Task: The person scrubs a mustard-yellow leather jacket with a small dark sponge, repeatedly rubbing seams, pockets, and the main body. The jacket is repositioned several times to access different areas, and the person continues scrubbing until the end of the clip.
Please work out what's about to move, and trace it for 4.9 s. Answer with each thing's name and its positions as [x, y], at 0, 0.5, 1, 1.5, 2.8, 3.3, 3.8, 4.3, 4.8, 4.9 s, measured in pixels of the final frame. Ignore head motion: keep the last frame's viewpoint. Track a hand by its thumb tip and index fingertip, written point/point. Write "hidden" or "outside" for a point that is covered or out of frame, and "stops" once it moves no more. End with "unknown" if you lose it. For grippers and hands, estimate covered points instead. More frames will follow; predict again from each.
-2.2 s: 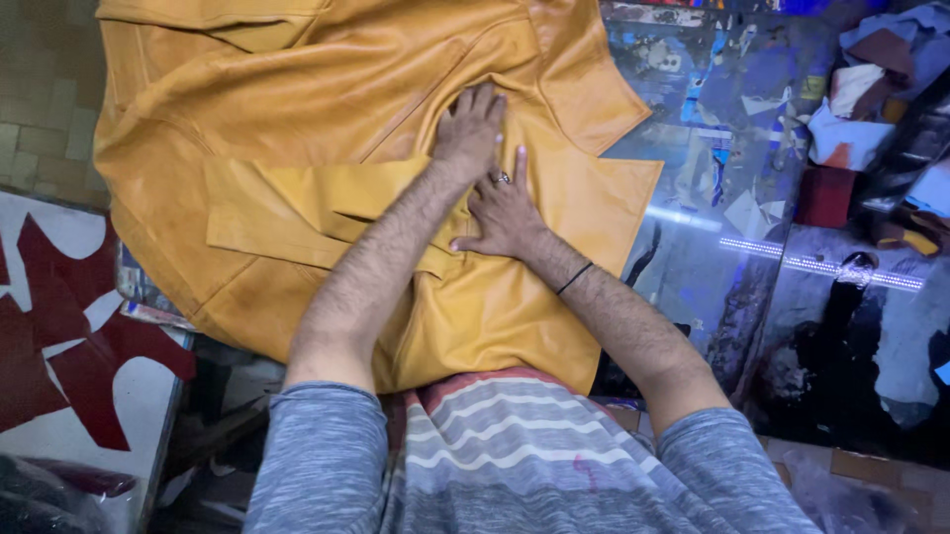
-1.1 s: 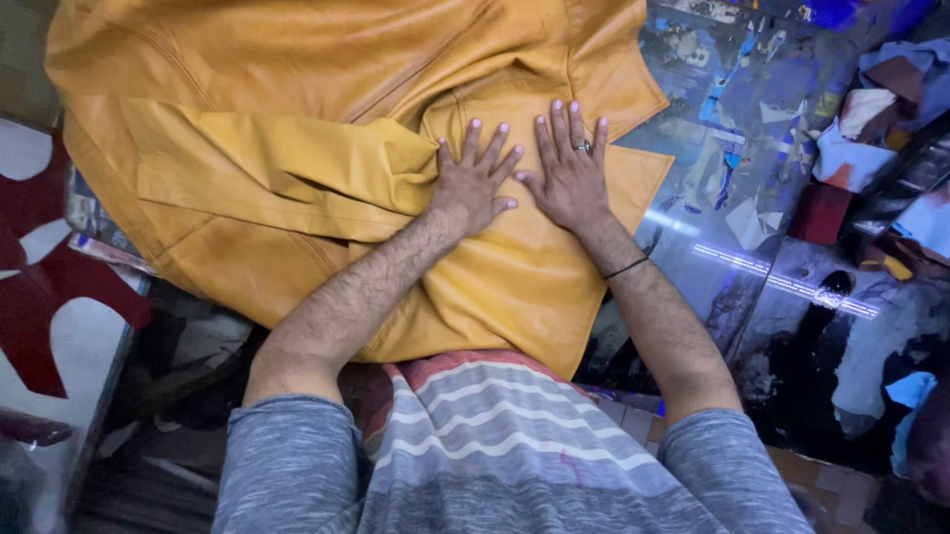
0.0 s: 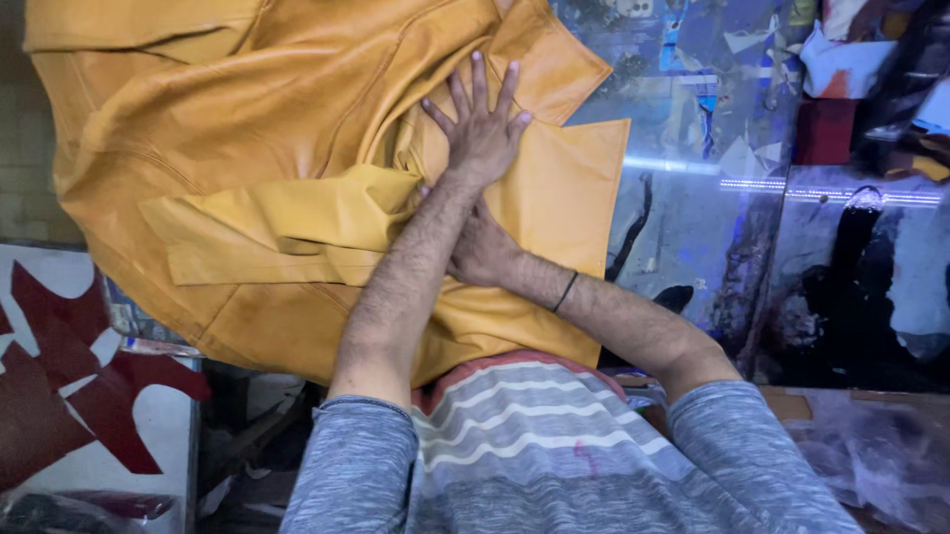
mustard-yellow leather jacket: [334, 178] [329, 217] [323, 258] [314, 272] [305, 265] [306, 263] [394, 224] [381, 258] stops
small dark sponge: [935, 148] [935, 148] [935, 148] [935, 148] [935, 148] [935, 148] [935, 148] [935, 148] [855, 185] [863, 219]
left hand: [526, 122]/[511, 72] [489, 211]/[492, 158] [511, 173]/[506, 130] [517, 177]/[503, 126] [450, 226]/[412, 187] [446, 182]/[413, 147] [475, 194]/[450, 151] [490, 197]/[466, 148] [486, 203]/[460, 154] [487, 203]/[461, 155]
right hand: [433, 258]/[421, 211] [535, 246]/[528, 196] [568, 167]/[562, 153] [592, 212]/[532, 212] [473, 218]/[485, 165] [451, 170]/[445, 131] [558, 241]/[560, 217] [815, 215]/[848, 169] [846, 201]/[856, 188] [860, 226]/[864, 211]

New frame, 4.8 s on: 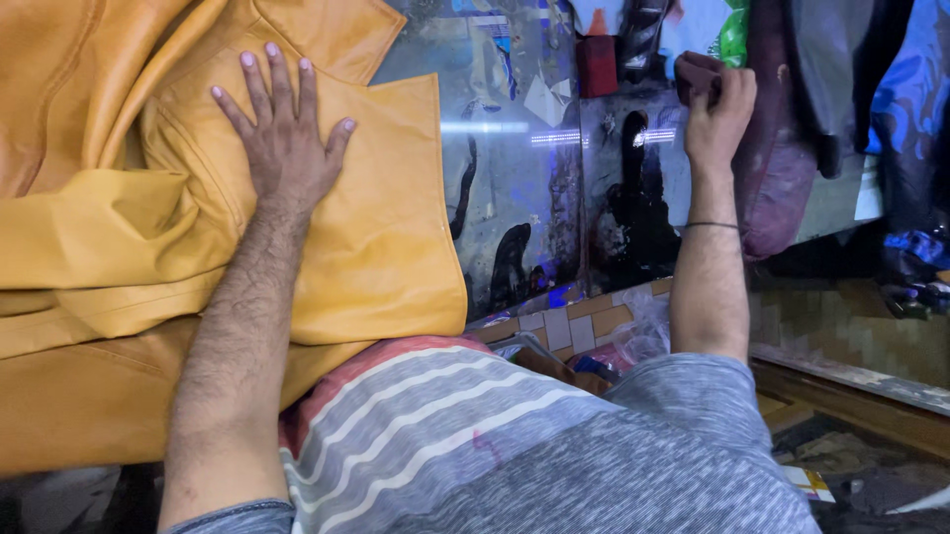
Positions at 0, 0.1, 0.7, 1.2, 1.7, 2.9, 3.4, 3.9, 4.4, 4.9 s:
small dark sponge: [698, 77] [706, 106] [677, 181] [648, 163] [660, 194] [633, 180] [600, 207] [654, 216] [635, 198] [651, 195]
right hand: [697, 92]/[704, 77] [709, 114]/[711, 100] [669, 186]/[674, 185] [651, 171]/[657, 166] [657, 203]/[652, 197] [644, 210]/[640, 196] [628, 225]/[610, 211] [645, 236]/[631, 224] [648, 228]/[650, 211] [641, 223]/[638, 214]

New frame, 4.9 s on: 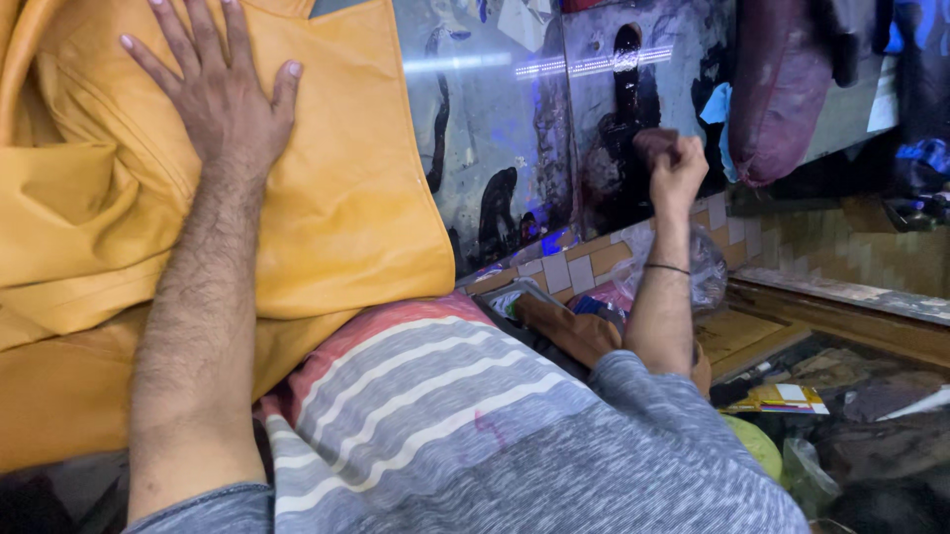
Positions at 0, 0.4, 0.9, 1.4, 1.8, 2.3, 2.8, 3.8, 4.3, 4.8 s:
mustard-yellow leather jacket: [163, 185] [163, 185] [163, 185] [163, 185] [163, 185] [163, 185] outside outside outside outside
small dark sponge: [655, 144] [631, 148] [619, 139] [621, 145] [625, 155] [613, 152] [365, 21] [318, 70] [284, 47] [255, 22]
left hand: [300, 68]/outside [303, 78]/[245, 15] [306, 109]/[256, 40] [286, 86]/[227, 17] [292, 91]/[252, 18] [383, 147]/[374, 77] [237, 97]/[155, 27] [233, 146]/[150, 41] [123, 102]/[94, 24] [35, 43]/[40, 11]
right hand: [648, 159]/[645, 149] [638, 156]/[635, 142] [632, 148]/[633, 134] [616, 147]/[622, 136] [613, 163]/[619, 147] [603, 148]/[611, 139] [389, 20]/outside [318, 74]/[328, 65] [286, 44]/[283, 14] [281, 6]/[274, 1]

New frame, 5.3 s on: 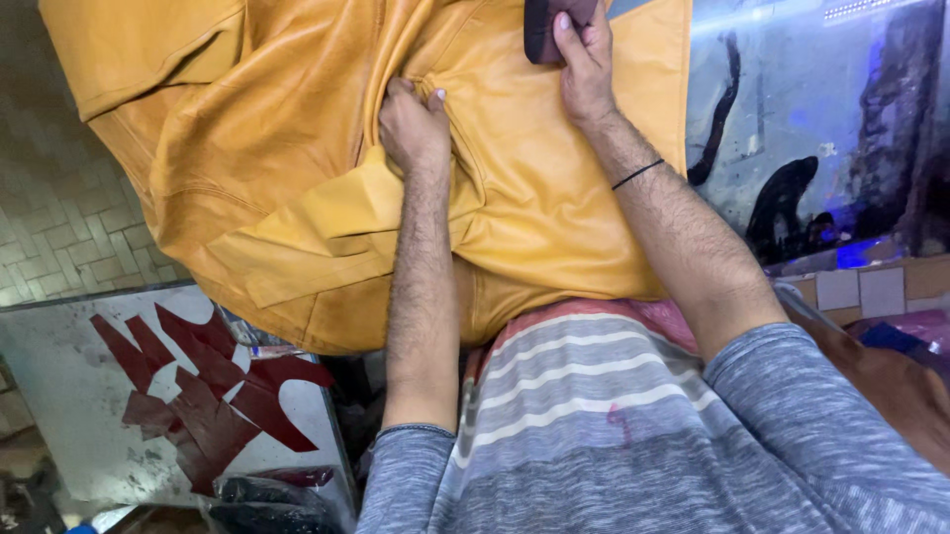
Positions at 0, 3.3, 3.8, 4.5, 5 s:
mustard-yellow leather jacket: [378, 156] [383, 182] [358, 169] [350, 118] [385, 118]
small dark sponge: [554, 28] hidden hidden [563, 67] [532, 62]
left hand: [438, 94]/[409, 87] [456, 120]/[418, 65] [442, 74]/[413, 71] [443, 109]/[417, 47] [447, 149]/[423, 42]

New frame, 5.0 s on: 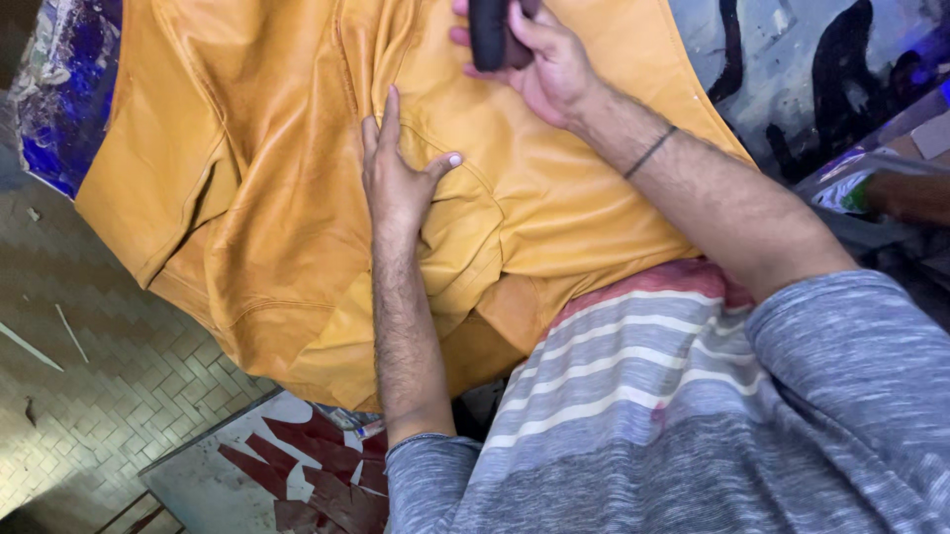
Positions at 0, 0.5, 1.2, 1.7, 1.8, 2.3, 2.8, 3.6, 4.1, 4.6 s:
mustard-yellow leather jacket: [393, 171] [388, 170] [389, 172] [389, 168] [387, 168] [376, 169] [379, 174] [377, 174] [363, 175] [364, 178]
small dark sponge: [497, 33] [568, 61] [474, 90] [450, 25] [461, 15] [477, 52] [444, 53] [423, 54] [503, 18] hidden
left hand: [462, 164]/[389, 85] [456, 168]/[391, 80] [458, 172]/[395, 96] [458, 172]/[395, 100] [456, 172]/[394, 99] [445, 165]/[391, 96] [446, 165]/[387, 103] [426, 159]/[384, 111] [421, 156]/[377, 108] [423, 157]/[377, 107]
right hand: [521, 7]/outside [568, 60]/[567, 48] [492, 53]/[483, 33] [471, 23]/[466, 15] [470, 30]/[468, 18] [482, 80]/[471, 56] [447, 85]/[434, 62] [432, 79]/[420, 47] [521, 34]/[504, 10] outside

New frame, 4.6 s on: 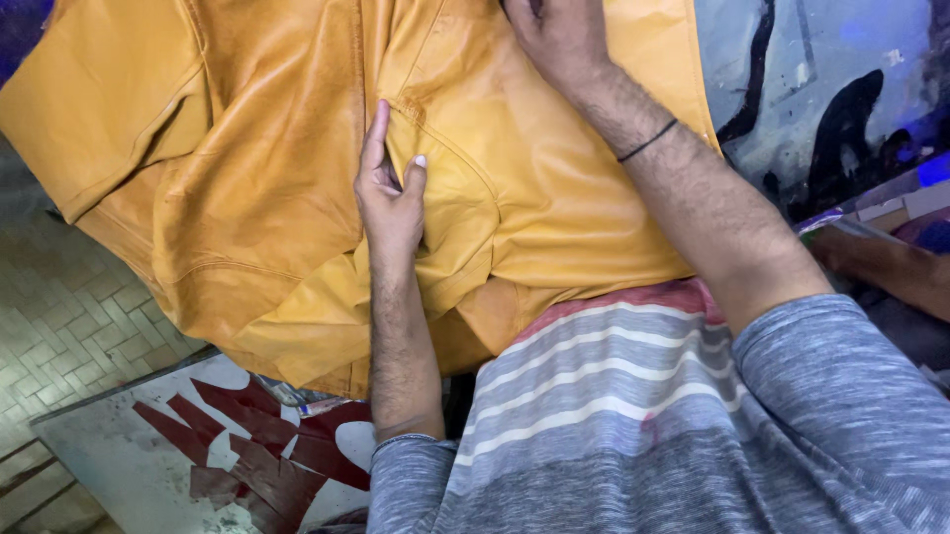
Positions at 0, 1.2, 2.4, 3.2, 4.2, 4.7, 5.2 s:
mustard-yellow leather jacket: [356, 171] [347, 181] [352, 161] [360, 215] [381, 224] stops
small dark sponge: hidden [484, 165] [570, 65] [591, 119] outside outside [537, 2]
left hand: [422, 159]/[383, 99] [429, 174]/[372, 100] [426, 170]/[364, 97] [427, 180]/[360, 115] [424, 189]/[358, 131] stops
right hand: outside/[537, 7] [502, 141]/[466, 152] [589, 88]/[558, 71] [627, 89]/[587, 80] outside outside outside

